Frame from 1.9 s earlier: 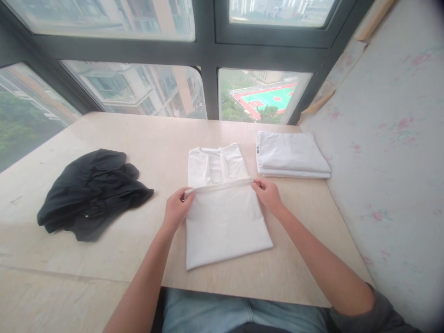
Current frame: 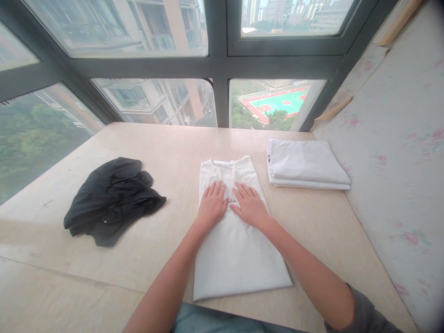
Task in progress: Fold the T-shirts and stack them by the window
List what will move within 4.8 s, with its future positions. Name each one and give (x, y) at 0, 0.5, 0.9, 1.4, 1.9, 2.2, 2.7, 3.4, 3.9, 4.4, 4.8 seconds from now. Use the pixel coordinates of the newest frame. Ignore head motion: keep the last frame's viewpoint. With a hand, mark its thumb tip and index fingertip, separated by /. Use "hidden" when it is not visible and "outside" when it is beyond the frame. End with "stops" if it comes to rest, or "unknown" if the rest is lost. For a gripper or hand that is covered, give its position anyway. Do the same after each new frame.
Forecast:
white T-shirt: (234, 228) (234, 227) (235, 225) (234, 223) (240, 244) (240, 247) (239, 243) (242, 255) (238, 229) (235, 226) (236, 227)
left hand: (227, 199)/(226, 187) (222, 183)/(223, 173) (222, 180)/(224, 171) (222, 299)/(223, 274) (200, 325)/(225, 312) (200, 322)/(218, 311) (198, 311)/(211, 302) (184, 320)/(192, 316) (210, 199)/(209, 195) (201, 202)/(199, 194) (227, 218)/(226, 202)
right hand: (231, 206)/(233, 190) (237, 182)/(230, 174) (236, 180)/(230, 169) (268, 296)/(258, 270) (292, 329)/(272, 311) (296, 327)/(278, 318) (288, 326)/(277, 313) (321, 319)/(309, 312) (267, 194)/(266, 198) (262, 192)/(259, 182) (252, 215)/(243, 202)

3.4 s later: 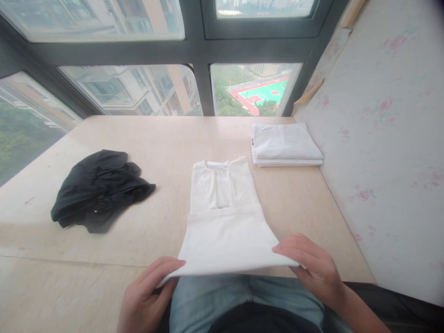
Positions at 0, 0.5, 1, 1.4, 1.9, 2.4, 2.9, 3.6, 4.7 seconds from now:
white T-shirt: (225, 222) (225, 207) (222, 205) (222, 204) (222, 207) (223, 216) (223, 225) (223, 208) (282, 135)
left hand: (175, 275)/(182, 271) (197, 182)/(197, 179) (189, 186)/(187, 180) (214, 197)/(212, 184) (211, 209)/(208, 192) (187, 237)/(180, 225) (195, 236)/(198, 237) (202, 210)/(200, 204) (264, 144)/(257, 139)
right hand: (288, 260)/(277, 253) (249, 173)/(248, 177) (245, 173)/(243, 165) (236, 192)/(228, 182) (237, 200)/(235, 186) (270, 222)/(268, 208) (262, 226)/(258, 236) (258, 198)/(254, 202) (313, 145)/(315, 139)

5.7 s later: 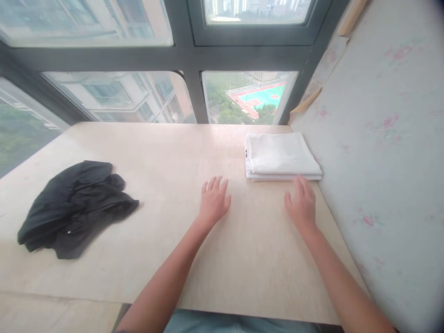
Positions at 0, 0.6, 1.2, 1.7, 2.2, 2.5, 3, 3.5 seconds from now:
black T-shirt: (75, 208) (124, 206) (161, 205) (163, 207) (160, 211) (172, 215) (184, 215) (170, 211)
right hand: (289, 192)/(292, 178) (259, 216)/(254, 202) (259, 215)/(253, 205) (254, 213)/(249, 205) (201, 218)/(203, 215) (225, 221)/(226, 222) (237, 217)/(236, 214) (195, 243)/(189, 232)

